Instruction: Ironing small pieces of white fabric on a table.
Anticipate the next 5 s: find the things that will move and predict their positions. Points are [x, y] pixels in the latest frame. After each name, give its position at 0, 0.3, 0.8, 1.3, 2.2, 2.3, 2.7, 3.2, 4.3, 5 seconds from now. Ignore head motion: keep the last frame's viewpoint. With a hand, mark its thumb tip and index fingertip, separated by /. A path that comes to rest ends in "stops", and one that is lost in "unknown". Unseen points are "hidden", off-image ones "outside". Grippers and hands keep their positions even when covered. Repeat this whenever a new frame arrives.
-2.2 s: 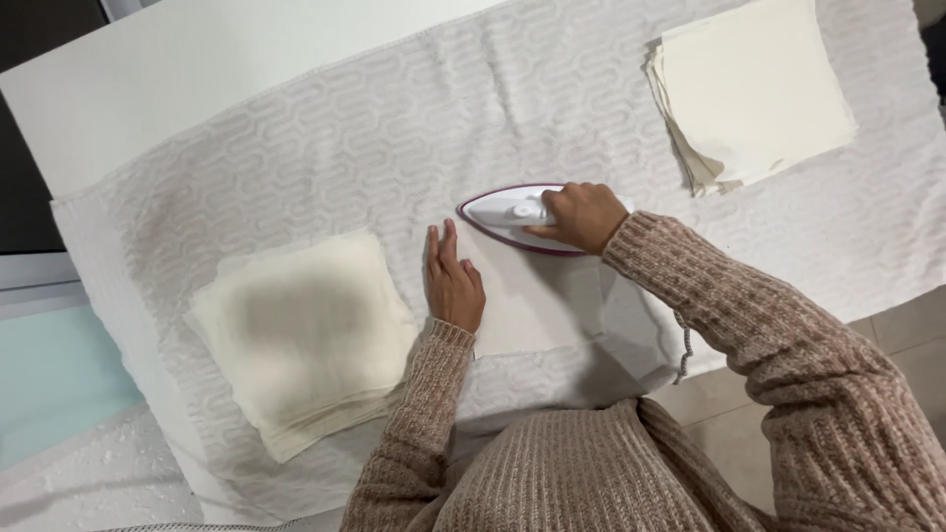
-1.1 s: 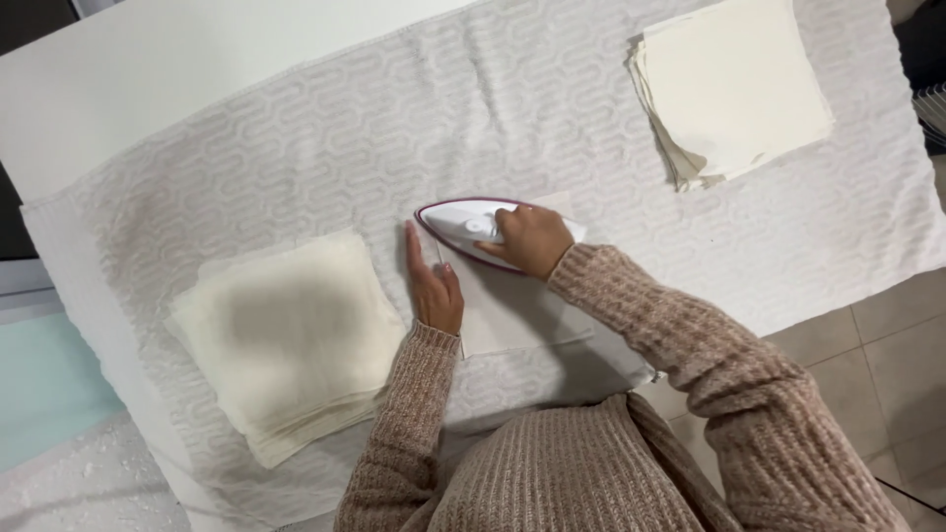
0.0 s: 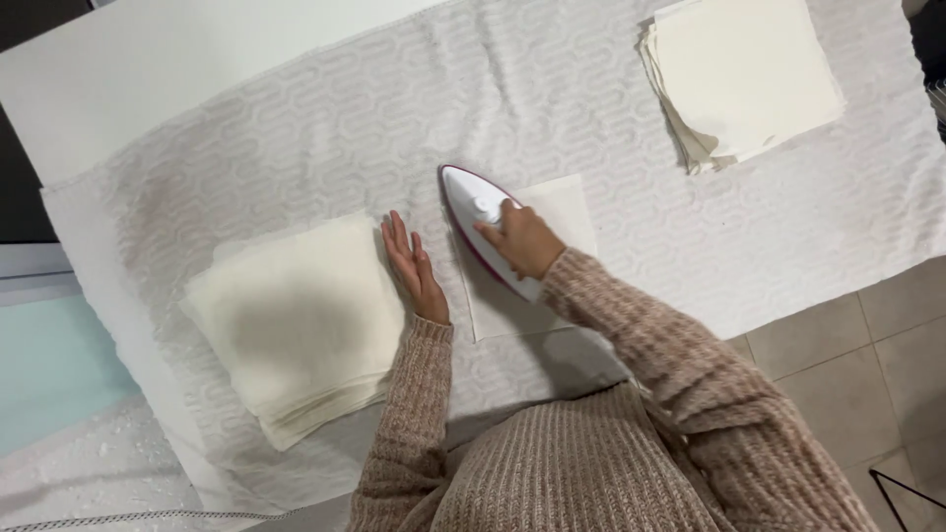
white and magenta iron: [494, 231] [464, 232] [480, 227] [592, 208] [753, 251] [753, 251] [753, 251] [753, 251] [652, 232] [700, 255]
white fabric square: [528, 257] [528, 257] [528, 257] [528, 257] [532, 256] [537, 228] [688, 70] [721, 96] hidden [683, 82]
white fabric square: hidden hidden hidden hidden hidden hidden hidden hidden [268, 296] [279, 274]
left hand: [418, 249]/[382, 224] [420, 253]/[385, 228] [438, 230]/[427, 195] [469, 213]/[449, 179] [483, 246]/[470, 203] [478, 265]/[474, 231] [606, 7]/outside [710, 52]/outside [339, 350]/[337, 340] [288, 336]/[286, 322]
right hand: [470, 229]/[499, 227] [461, 216]/[486, 228] [473, 218]/[506, 218] [572, 197]/[603, 208] [503, 218]/[489, 202] [516, 189]/[503, 170] [743, 79]/[743, 68] [745, 183]/[751, 180] [685, 202]/[691, 205] [368, 296]/[352, 294]

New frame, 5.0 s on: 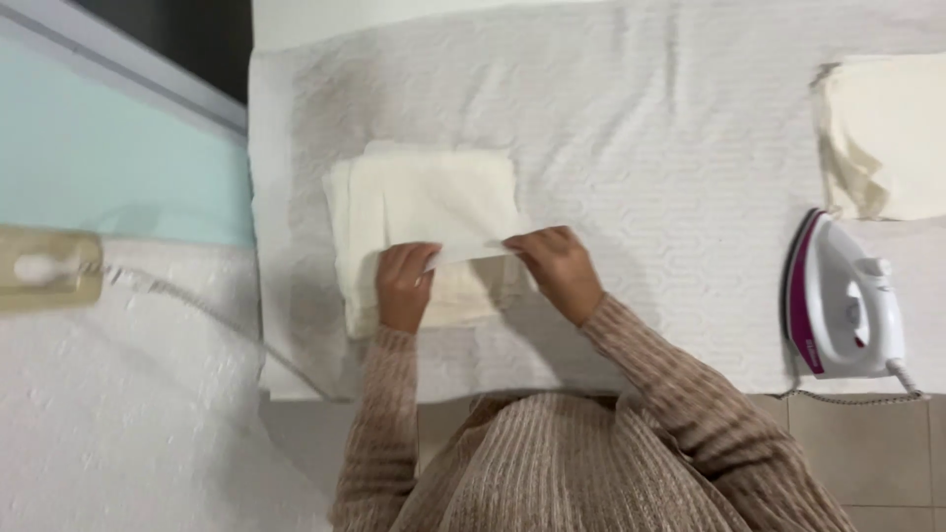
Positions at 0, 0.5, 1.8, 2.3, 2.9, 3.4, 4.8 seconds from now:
white fabric square: [449, 207] [710, 232] [640, 297] [642, 302] [673, 280] [690, 264] [664, 319]
left hand: [441, 263]/[446, 250] [656, 169]/[678, 168] [591, 253]/[576, 219] [581, 318]/[552, 283] [608, 306]/[608, 299] [619, 306]/[620, 297] [603, 378]/[588, 365]
right hand: [522, 253]/[512, 247] [820, 264]/[825, 266] [702, 329]/[741, 308] [684, 363]/[716, 360] [775, 292]/[778, 298] [787, 319]/[787, 314] [735, 389]/[754, 378]

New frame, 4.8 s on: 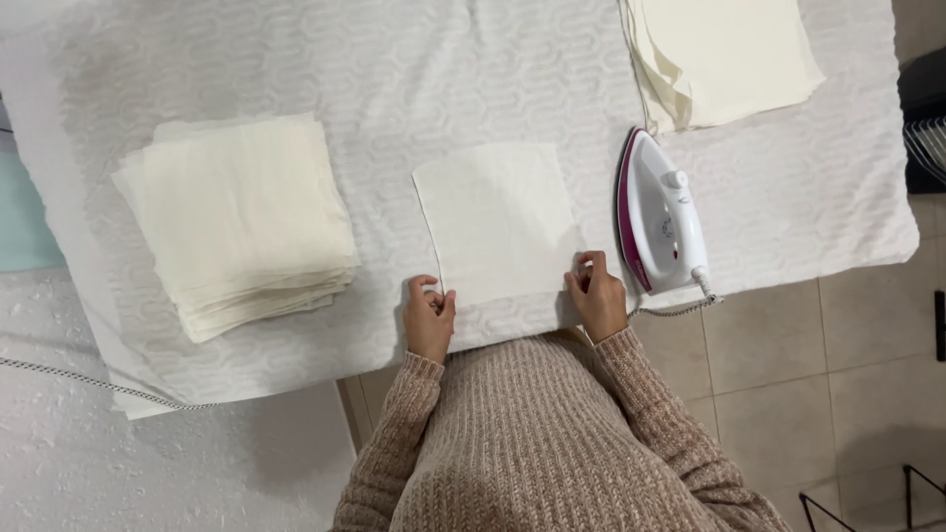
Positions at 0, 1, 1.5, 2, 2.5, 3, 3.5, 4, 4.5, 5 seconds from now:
white and magenta iron: [661, 214] [661, 214] [661, 214] [673, 215] [571, 221] [469, 202] [450, 185] [445, 219] [473, 228] [440, 212]
left hand: [449, 291]/[434, 283] [439, 185]/[427, 181] [443, 228]/[406, 200] [438, 261]/[413, 234] [405, 291]/[384, 267] [386, 256]/[387, 229] [397, 173]/[381, 135] [370, 142]/[346, 105] [370, 144]/[343, 109] [371, 147]/[351, 112]
right hand: [571, 275]/[584, 261] [510, 189]/[541, 151] [506, 197]/[532, 158] [679, 222]/[710, 215] [568, 212]/[583, 231] [454, 194]/[485, 200] [438, 173]/[469, 184] [433, 212]/[462, 223] [458, 222]/[489, 229] [426, 211]/[452, 221]

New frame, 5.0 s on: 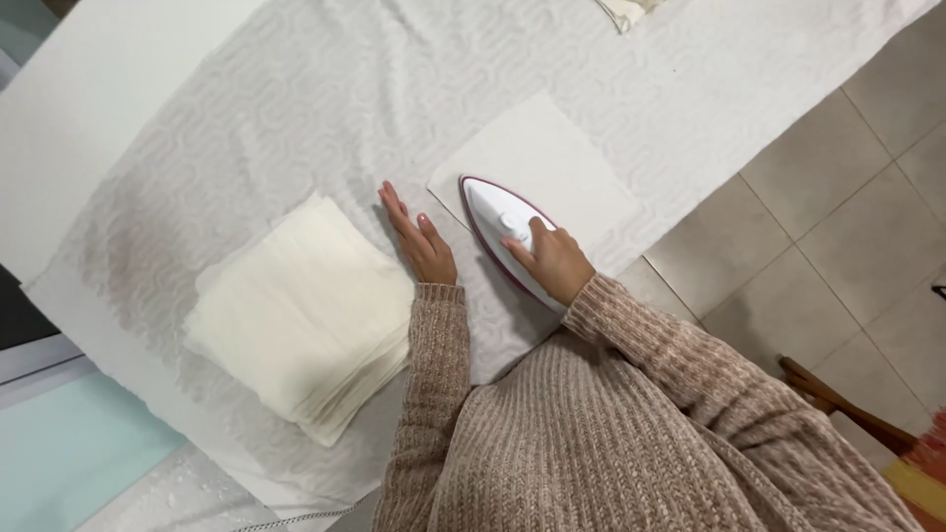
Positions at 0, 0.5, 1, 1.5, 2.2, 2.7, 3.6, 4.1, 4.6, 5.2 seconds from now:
white and magenta iron: [516, 238] [580, 216] [538, 157] [475, 197] [579, 116] [749, 32] stops
white fabric square: [532, 192] [532, 192] [532, 192] [532, 192] [532, 192] [532, 192] [599, 159] [587, 157] [597, 153] [594, 147]
left hand: [418, 212]/[382, 189] [513, 204]/[489, 169] [484, 212]/[447, 179] [408, 230]/[366, 212] [462, 175]/[428, 149] [475, 171]/[452, 164] [550, 96]/[544, 83] [593, 53]/[589, 38] [540, 89]/[539, 81] [491, 132]/[490, 125]
right hand: [502, 245]/[527, 236] [558, 209]/[589, 206] [527, 148]/[555, 147] [450, 191]/[477, 180] [562, 103]/[593, 103] [590, 80]/[595, 35] [610, 54]/[599, 20] [605, 49]/[601, 28] [604, 41]/[608, 28] [608, 36]/[612, 28]

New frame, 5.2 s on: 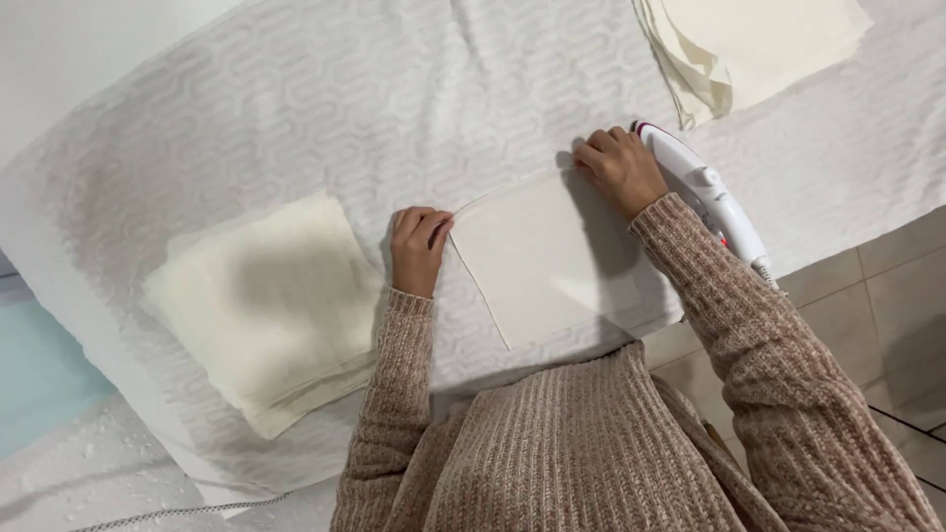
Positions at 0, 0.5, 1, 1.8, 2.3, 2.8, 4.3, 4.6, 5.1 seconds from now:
white and magenta iron: [701, 198] [701, 198] [701, 198] [701, 198] [701, 198] [701, 198] [503, 208] [524, 205] [562, 200]
left hand: [450, 220]/[450, 215] [448, 226]/[453, 225] [445, 240]/[457, 224] [444, 247]/[461, 226] [427, 244]/[442, 218] [431, 240]/[458, 224] [426, 232]/[436, 199] [443, 239]/[459, 205] [444, 238]/[459, 208]
right hand: [580, 162]/[584, 157] [578, 157]/[582, 159] [584, 154]/[582, 157] [493, 247]/[491, 200] [502, 250]/[500, 200] [527, 222]/[528, 180] [496, 204]/[518, 206] [513, 197]/[538, 205] [548, 186]/[573, 208]

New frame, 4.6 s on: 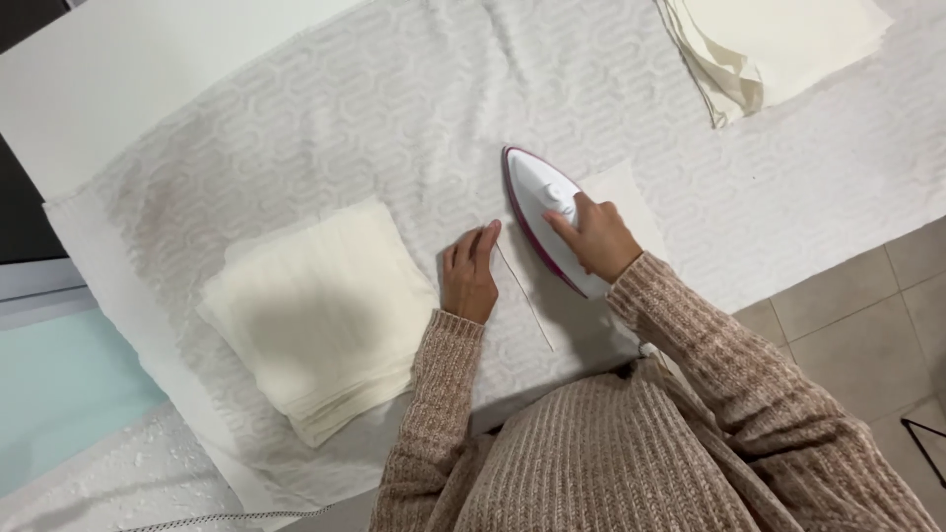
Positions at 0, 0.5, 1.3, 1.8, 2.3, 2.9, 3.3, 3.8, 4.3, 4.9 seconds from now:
white and magenta iron: [553, 219] [591, 211] [658, 208] [679, 216] [699, 252] [646, 247] [650, 223] [614, 199] [587, 194] [539, 225]
left hand: [475, 252]/[492, 219] [476, 251]/[491, 221] [475, 251]/[488, 222] [521, 236]/[526, 218] [587, 195]/[583, 193] [584, 202]/[584, 201] [577, 213]/[581, 204] [562, 254]/[539, 211] [551, 264]/[518, 223] [495, 272]/[454, 249]
right hand: [544, 210]/[567, 217] [578, 199]/[602, 220] [643, 198]/[666, 223] [663, 210]/[681, 231] [691, 251]/[705, 274] [642, 243]/[655, 252] [642, 221]/[659, 231] [604, 189]/[622, 197] [576, 190]/[598, 189] [515, 230]/[534, 214]

